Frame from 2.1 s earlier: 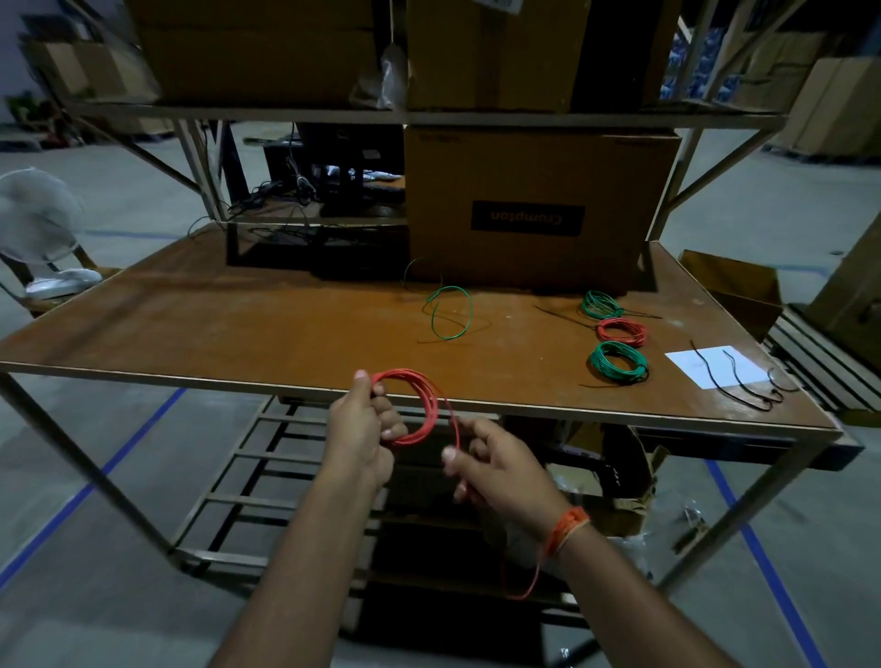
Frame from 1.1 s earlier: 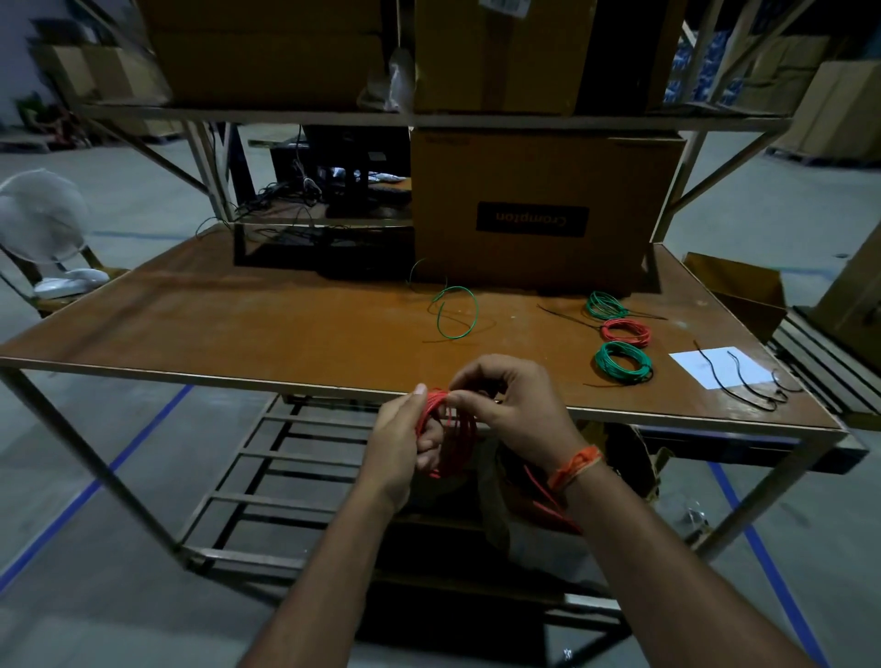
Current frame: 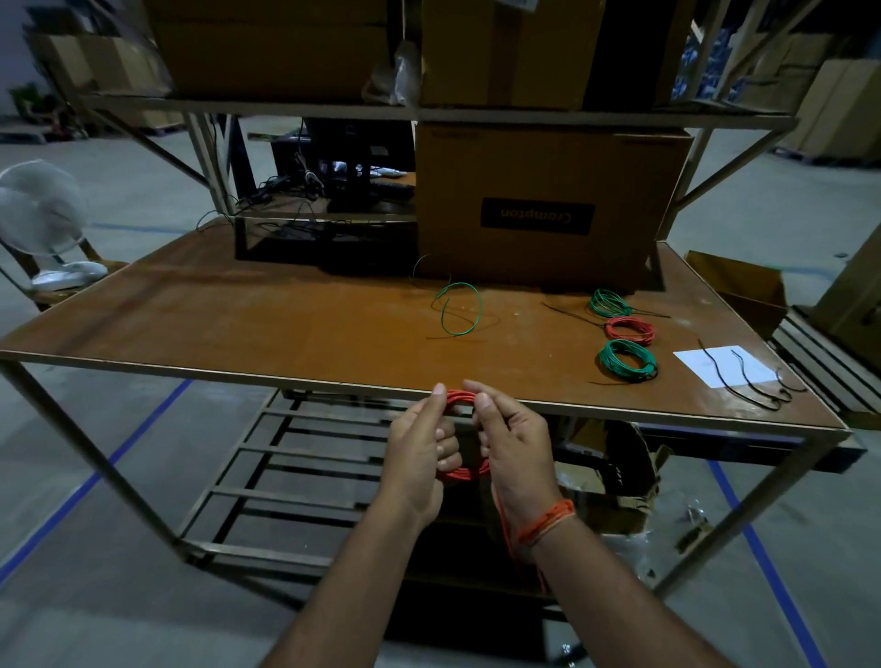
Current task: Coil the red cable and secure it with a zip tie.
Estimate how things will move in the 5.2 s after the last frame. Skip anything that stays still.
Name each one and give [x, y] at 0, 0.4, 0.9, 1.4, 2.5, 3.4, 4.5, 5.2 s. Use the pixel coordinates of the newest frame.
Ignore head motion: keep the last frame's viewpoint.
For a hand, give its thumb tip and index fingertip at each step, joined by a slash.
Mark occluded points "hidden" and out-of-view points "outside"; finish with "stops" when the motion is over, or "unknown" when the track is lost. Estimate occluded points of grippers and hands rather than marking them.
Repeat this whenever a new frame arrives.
red cable coil: [463, 434] [461, 434] [421, 394] [433, 385] [430, 437] [530, 379] [516, 321] [489, 322]
left hand: [440, 386]/[456, 406] [437, 386]/[452, 416] [377, 367]/[399, 380] [405, 347]/[433, 374] [410, 388]/[408, 415] [516, 341]/[513, 355] [509, 290]/[509, 304] [483, 288]/[480, 305]
right hand: [480, 394]/[462, 385] [482, 394]/[464, 388] [482, 416]/[485, 401] [461, 443]/[450, 434] [467, 419]/[469, 422] [546, 375]/[542, 371] [537, 315]/[522, 317] [530, 308]/[523, 305]

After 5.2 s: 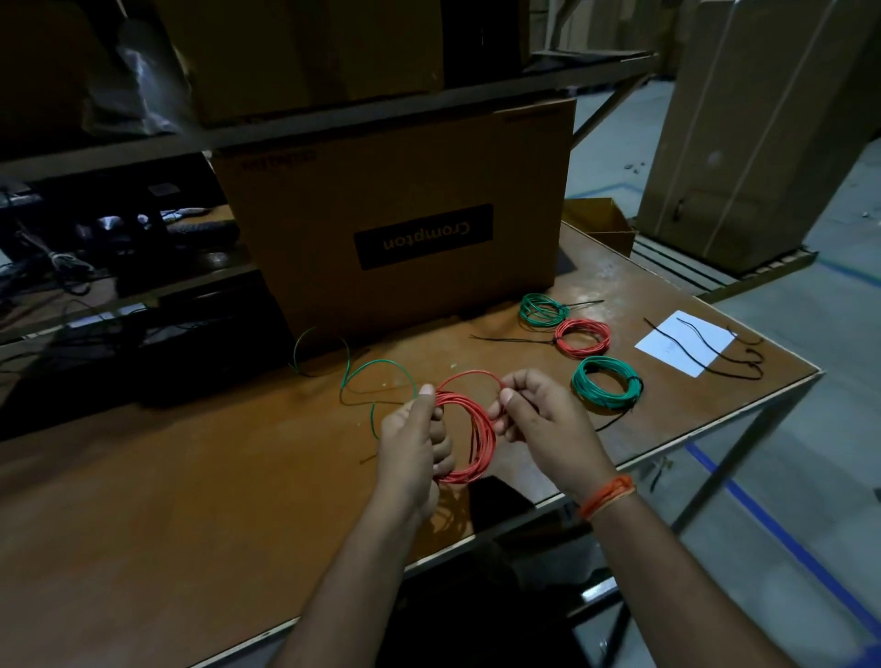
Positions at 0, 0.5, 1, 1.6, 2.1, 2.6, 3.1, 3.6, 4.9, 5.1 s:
red cable coil: [460, 437] [447, 432] [459, 433] [507, 434] [570, 386] [604, 340] [650, 346] [673, 355] [659, 367] [657, 367]
black zip tie: [703, 366] [703, 366] [703, 366] [703, 366] [703, 366] [703, 366] [703, 366] [703, 366] [688, 367] [684, 366]
left hand: [428, 386]/[436, 417] [407, 392]/[422, 415] [422, 393]/[437, 416] [478, 388]/[497, 393] [570, 362]/[564, 353] [588, 315]/[603, 312] [640, 316]/[652, 309] [659, 328]/[669, 323] [640, 336]/[646, 333] [637, 335]/[644, 332]
right hand: [506, 393]/[496, 392] [490, 431]/[473, 429] [470, 417]/[472, 416] [527, 407]/[513, 385] [593, 360]/[579, 351] [626, 315]/[609, 308] [680, 326]/[660, 324] [701, 334]/[691, 324] [698, 369]/[701, 371] [695, 369]/[697, 364]

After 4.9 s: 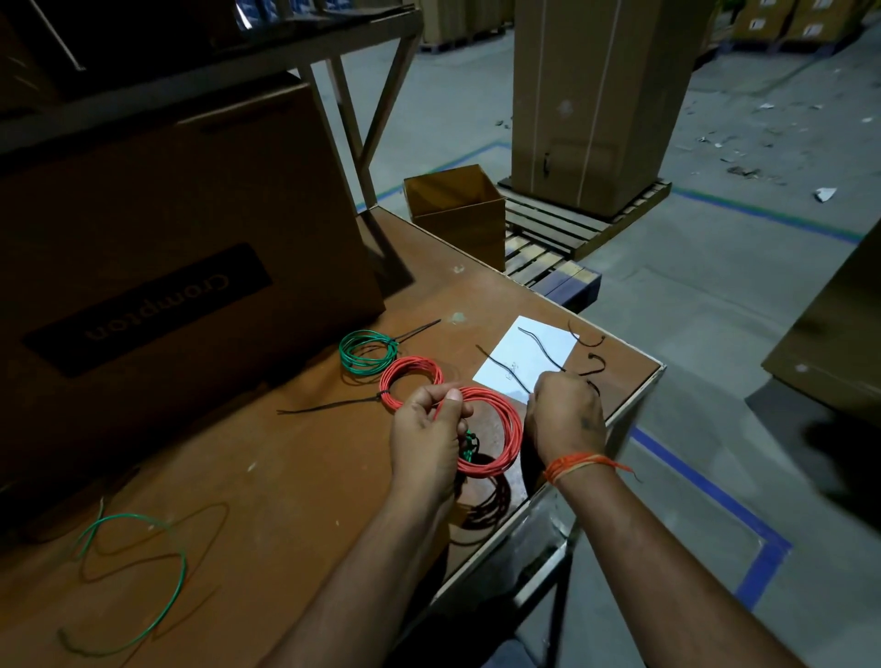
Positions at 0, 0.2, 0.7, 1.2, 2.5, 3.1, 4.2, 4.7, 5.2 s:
red cable coil: [480, 430] [478, 430] [461, 427] [362, 449] [357, 527] [352, 542] [299, 531] [315, 535] [337, 540]
black zip tie: [531, 394] [527, 394] [510, 355] [402, 376] [367, 500] [353, 506] [297, 512] [294, 505] [335, 518]
left hand: [452, 393]/[461, 386] [449, 393]/[457, 386] [433, 392]/[441, 386] [321, 416]/[332, 412] [324, 480]/[343, 488] [319, 487]/[333, 494] [269, 485]/[275, 502] [271, 486]/[293, 494] [306, 482]/[327, 505]
right hand: [540, 397]/[544, 398] [536, 398]/[538, 391] [516, 355]/[510, 363] [407, 388]/[395, 380] [376, 507]/[365, 509] [353, 516]/[341, 514] [322, 522]/[280, 524] [302, 485]/[301, 433] [321, 486]/[335, 478]

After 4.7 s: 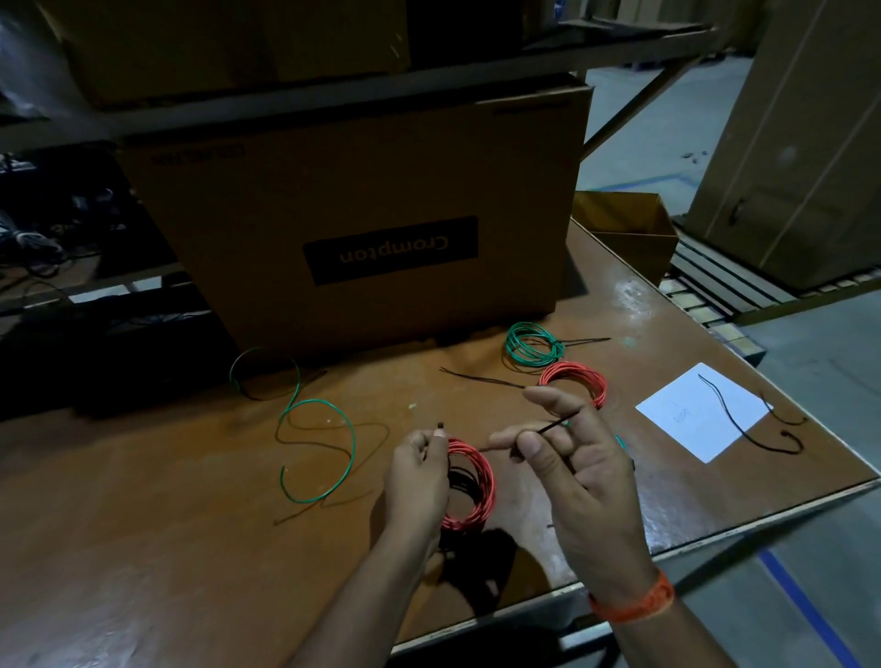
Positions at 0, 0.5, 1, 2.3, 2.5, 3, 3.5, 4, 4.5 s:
red cable coil: [463, 485] [480, 497] stops
black zip tie: [475, 452] [493, 478] [493, 484] [488, 482] [485, 483] [484, 482] stops
left hand: [438, 428]/[454, 442] [470, 437]/[476, 464] [475, 441]/[473, 471] [463, 436]/[466, 466] [465, 439]/[474, 458] [461, 441]/[471, 464] stops
right hand: [524, 437]/[529, 393] [501, 445]/[512, 443] [502, 456]/[497, 433] [497, 458]/[497, 450] [488, 452]/[487, 446] [484, 452]/[484, 450] [480, 446]/[481, 446] [481, 450]/[481, 450] [476, 441]/[478, 447]

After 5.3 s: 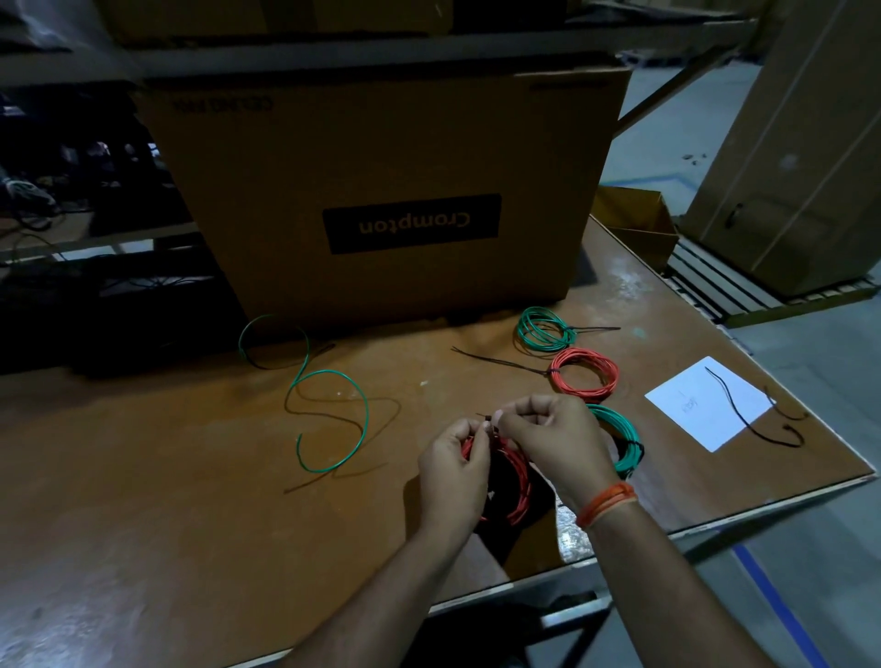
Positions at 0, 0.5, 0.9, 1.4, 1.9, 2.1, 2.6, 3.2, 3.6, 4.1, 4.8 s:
red cable coil: [496, 479] [495, 480] [494, 484] [495, 485] [494, 486] [493, 486] [491, 486] [490, 478] [484, 467] [500, 413] [494, 389]
black zip tie: [496, 445] [495, 444] [494, 437] [491, 419] [490, 408] [496, 388] [488, 370] [510, 372] [497, 355] [438, 361] [437, 337]
left hand: [482, 426]/[492, 445] [483, 425]/[494, 441] [487, 427]/[503, 434] [489, 425]/[491, 456] [485, 428]/[499, 445] [487, 427]/[504, 445] [482, 414]/[484, 452] [497, 423]/[509, 435] [481, 413]/[494, 428] [472, 387]/[486, 387] [494, 407]/[472, 366]
right hand: [496, 418]/[499, 424] [495, 415]/[496, 425] [487, 401]/[503, 418] [474, 407]/[490, 417] [477, 410]/[487, 421] [490, 370]/[500, 390] [478, 396]/[489, 407] [510, 363]/[516, 380] [493, 356]/[496, 366] [510, 388]/[504, 376] [520, 376]/[521, 372]

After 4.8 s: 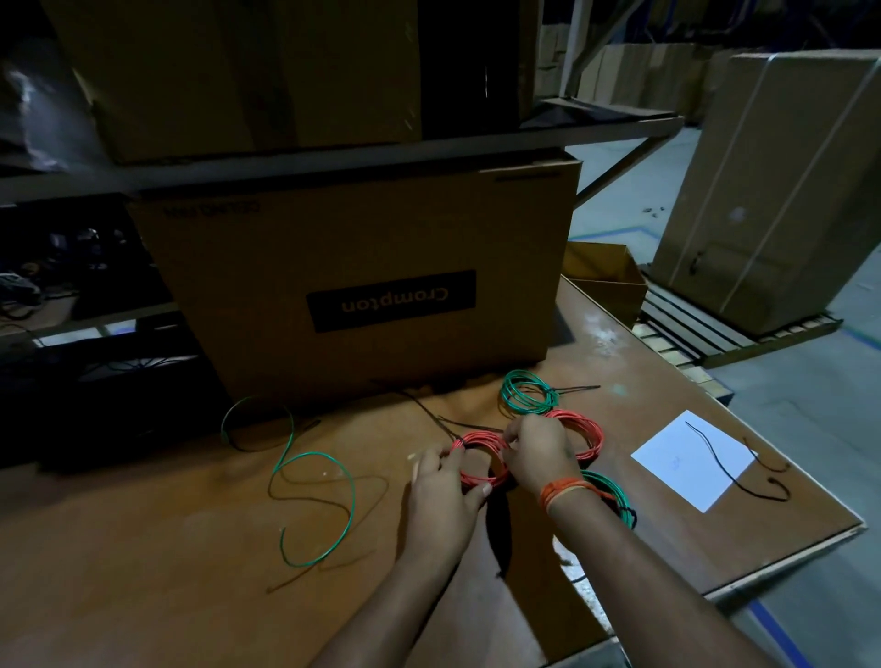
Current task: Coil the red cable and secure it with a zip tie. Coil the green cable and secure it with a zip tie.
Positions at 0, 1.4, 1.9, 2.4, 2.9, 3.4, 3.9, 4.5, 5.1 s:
thin green cable: [300, 470] [336, 474] [278, 637] [330, 661] outside outside outside outside outside
left hand: [483, 478]/[459, 437] [353, 560]/[360, 541] [263, 572]/[297, 582] outside outside outside outside outside outside
right hand: [507, 444]/[508, 439] [376, 501]/[381, 496] outside outside outside outside outside outside outside

